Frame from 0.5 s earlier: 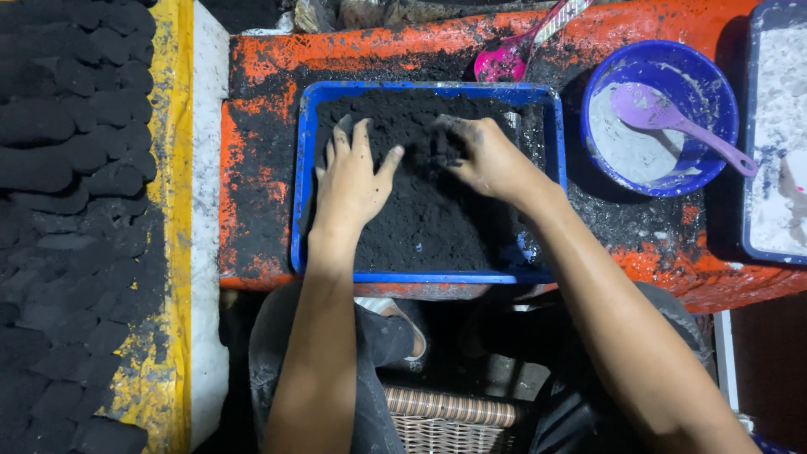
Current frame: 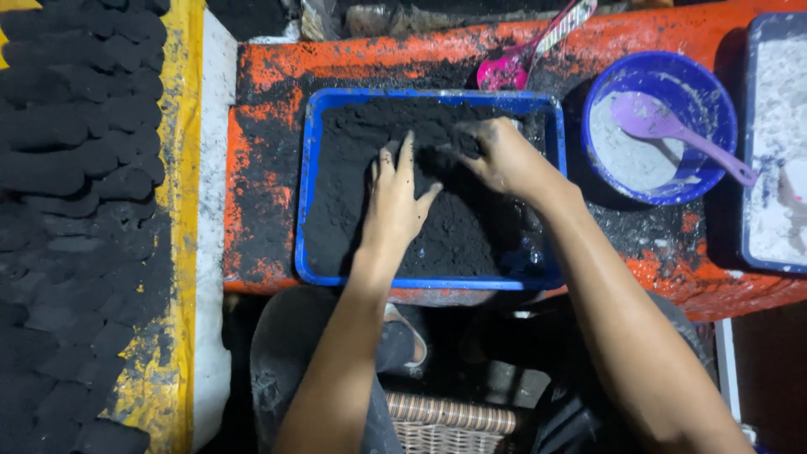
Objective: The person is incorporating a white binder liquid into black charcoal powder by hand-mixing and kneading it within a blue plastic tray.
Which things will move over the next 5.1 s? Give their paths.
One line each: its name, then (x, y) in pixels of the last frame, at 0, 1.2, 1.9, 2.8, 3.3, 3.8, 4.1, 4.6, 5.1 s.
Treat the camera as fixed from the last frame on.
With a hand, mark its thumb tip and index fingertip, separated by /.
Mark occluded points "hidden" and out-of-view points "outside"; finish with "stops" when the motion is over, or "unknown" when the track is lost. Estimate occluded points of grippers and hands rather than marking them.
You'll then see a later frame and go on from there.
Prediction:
left hand: (437, 188)/(408, 131) (384, 134)/(376, 128) (389, 137)/(377, 144) (409, 162)/(410, 153) (404, 149)/(405, 143) (419, 159)/(425, 142) (409, 156)/(411, 132) (415, 152)/(413, 143) (400, 136)/(398, 156)
right hand: (457, 155)/(455, 143) (416, 177)/(413, 167) (443, 157)/(434, 135) (462, 169)/(448, 115) (458, 169)/(444, 124) (459, 166)/(437, 133) (450, 162)/(436, 149) (445, 189)/(440, 153) (413, 213)/(399, 166)

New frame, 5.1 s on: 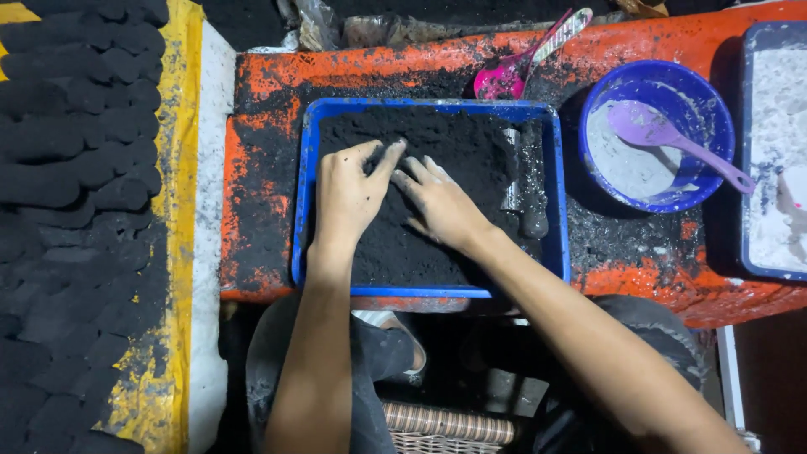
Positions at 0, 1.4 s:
left hand: (394, 147)/(392, 166) (424, 223)/(390, 158)
right hand: (410, 222)/(395, 175) (439, 180)/(453, 145)

